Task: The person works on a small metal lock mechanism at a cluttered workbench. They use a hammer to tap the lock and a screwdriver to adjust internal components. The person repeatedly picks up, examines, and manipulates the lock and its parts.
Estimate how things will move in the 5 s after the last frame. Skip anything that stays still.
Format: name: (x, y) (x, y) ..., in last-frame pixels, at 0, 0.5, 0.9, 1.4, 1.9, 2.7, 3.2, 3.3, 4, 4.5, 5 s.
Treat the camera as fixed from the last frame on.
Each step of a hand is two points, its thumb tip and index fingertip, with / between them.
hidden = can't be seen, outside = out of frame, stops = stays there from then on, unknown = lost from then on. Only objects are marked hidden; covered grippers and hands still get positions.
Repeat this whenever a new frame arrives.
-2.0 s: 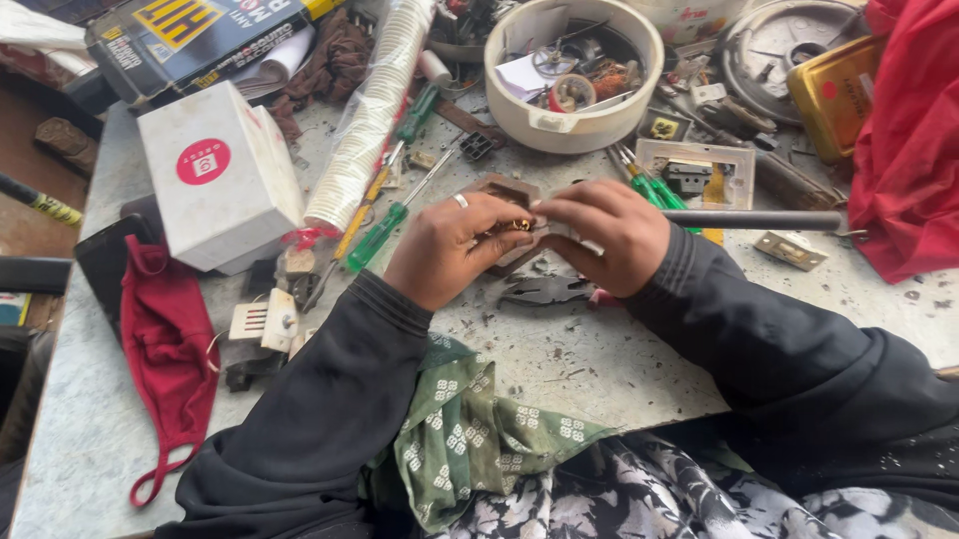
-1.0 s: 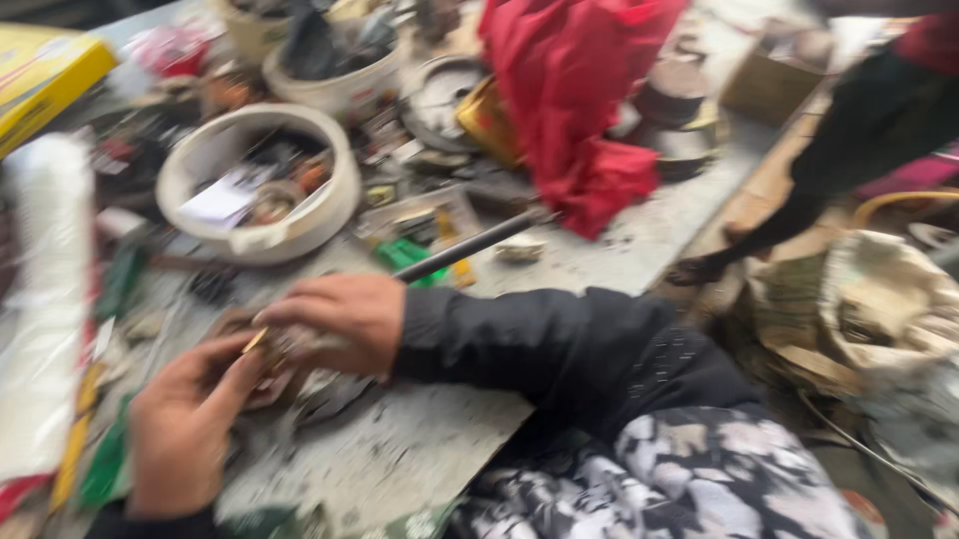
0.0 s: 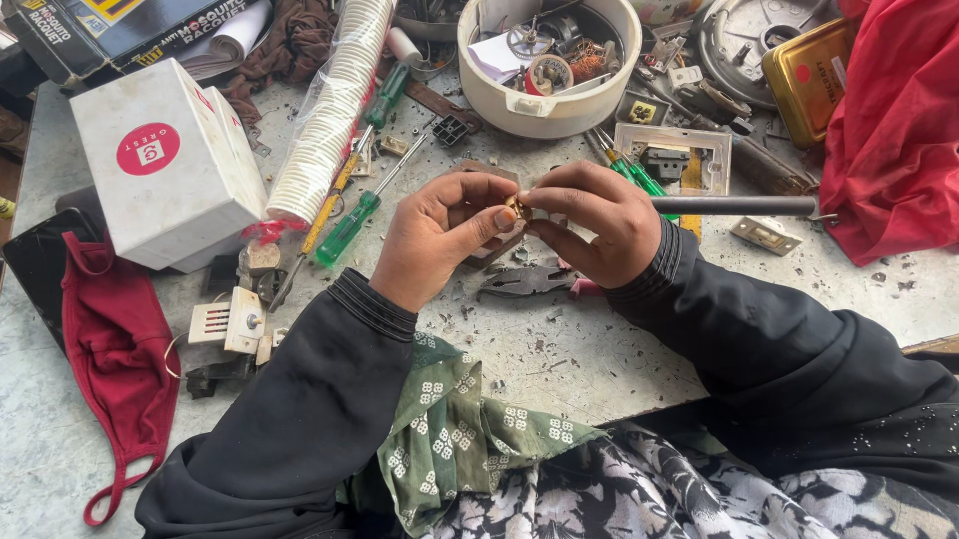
small brass lock mechanism: (517, 207) (529, 237) (524, 246) (538, 242) (527, 228) (512, 230) (516, 212) (512, 219) (519, 243) (532, 223) (537, 219)
left hand: (503, 215)/(513, 190) (512, 227)/(519, 213) (517, 233)/(524, 218) (513, 226)/(519, 213) (518, 246)/(516, 209) (495, 200)/(488, 197) (490, 191)/(496, 191) (492, 195)/(495, 194) (509, 215)/(501, 207) (517, 234)/(514, 207) (537, 250)/(522, 215)
right hand: (535, 227)/(527, 195) (537, 249)/(537, 222) (531, 261)/(540, 227) (545, 259)/(562, 238) (552, 245)/(549, 225) (550, 262)/(524, 243) (540, 239)/(546, 221) (535, 243)/(547, 208) (536, 266)/(522, 198) (546, 260)/(533, 197) (551, 243)/(531, 198)

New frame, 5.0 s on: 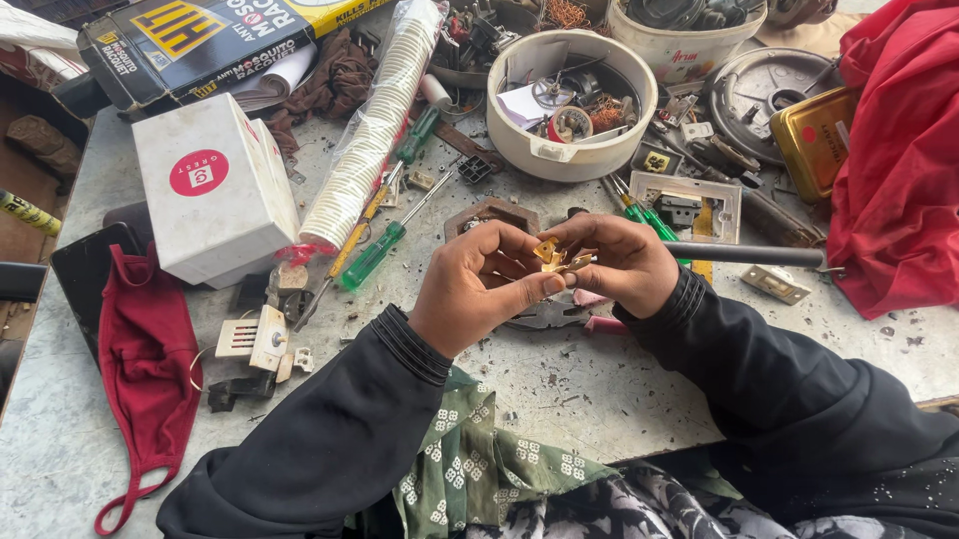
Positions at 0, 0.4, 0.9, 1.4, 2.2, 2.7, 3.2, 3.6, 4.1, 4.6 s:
left hand: (555, 286)/(541, 253) (551, 282)/(538, 254) (541, 275)/(540, 261) (538, 267)/(536, 251) (496, 253)/(495, 242) (491, 241)/(493, 231) (505, 264)/(514, 253) (526, 253)/(527, 241) (532, 256)/(539, 256) (523, 247)/(527, 246)
right hand: (567, 281)/(549, 237) (568, 280)/(575, 235) (565, 260)/(552, 224) (561, 268)/(550, 241) (550, 239)/(533, 228) (547, 256)/(524, 245) (588, 231)/(561, 223) (572, 256)/(551, 242) (559, 273)/(561, 248) (565, 257)/(551, 249)

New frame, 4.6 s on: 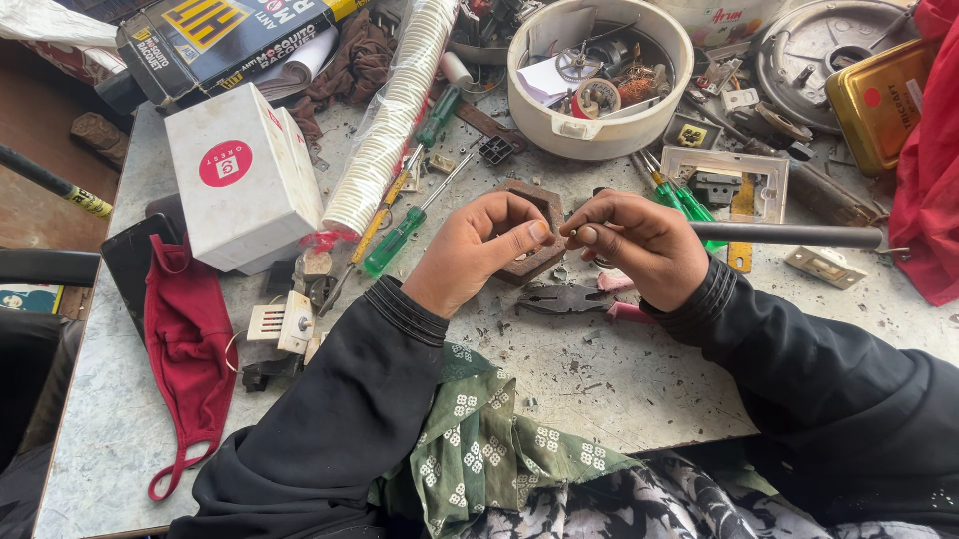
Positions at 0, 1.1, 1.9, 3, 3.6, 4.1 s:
left hand: (538, 229)/(544, 227) (549, 254)/(557, 235) (547, 241)/(553, 222) (484, 203)/(483, 192) (492, 239)/(495, 230) (489, 217)/(495, 212)
right hand: (584, 237)/(568, 229) outside outside (548, 244)/(516, 227) (573, 220)/(543, 203) (585, 217)/(556, 204)

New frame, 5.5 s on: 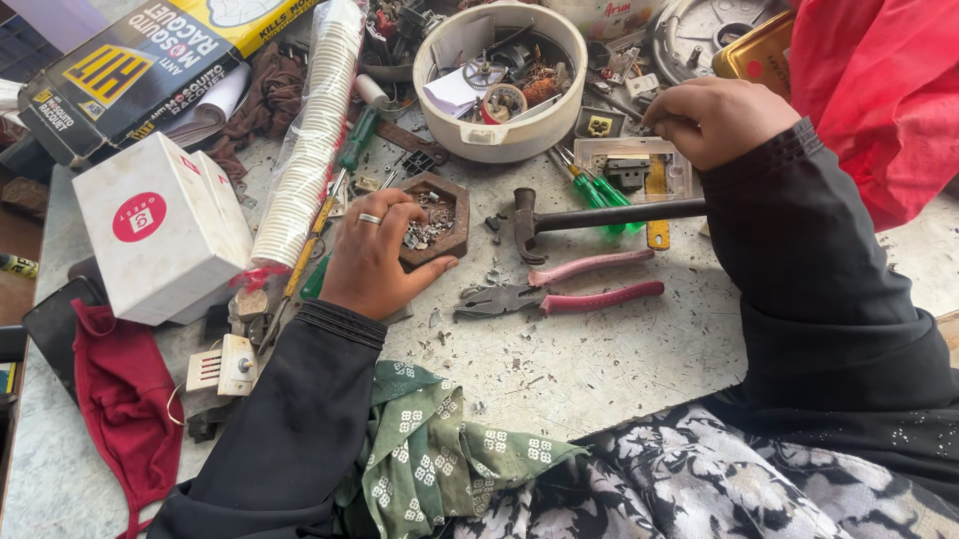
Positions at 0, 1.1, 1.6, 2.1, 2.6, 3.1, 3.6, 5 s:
small grey metal piece: hidden hidden hidden hidden (475, 370) (488, 327) (472, 322) hidden
left hand: (448, 263)/(421, 214) (376, 217)/(372, 196) (399, 218)/(403, 198) (390, 215)/(398, 204) (467, 385)/(476, 355) (476, 346)/(485, 326) (466, 345)/(462, 329) (368, 229)/(363, 213)
right hand: (662, 127)/(651, 118) (624, 169)/(608, 151) (588, 230)/(572, 200) (582, 234)/(572, 203) (586, 233)/(570, 205) (586, 238)/(569, 208) (583, 233)/(569, 203) (547, 318)/(501, 279)

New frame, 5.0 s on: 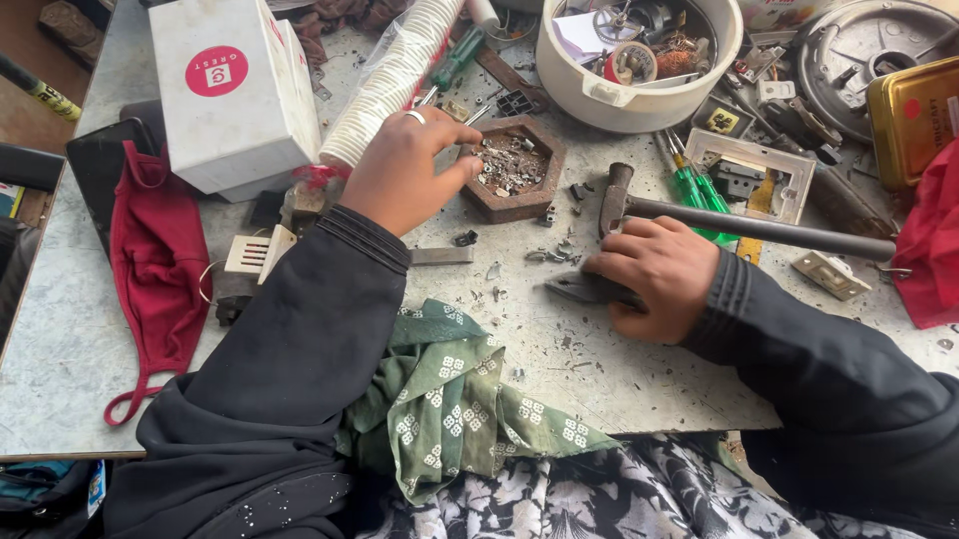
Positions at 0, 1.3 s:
left hand: (473, 162)/(473, 143) (491, 168)/(474, 158)
right hand: (620, 313)/(583, 258) (610, 259)/(606, 235)

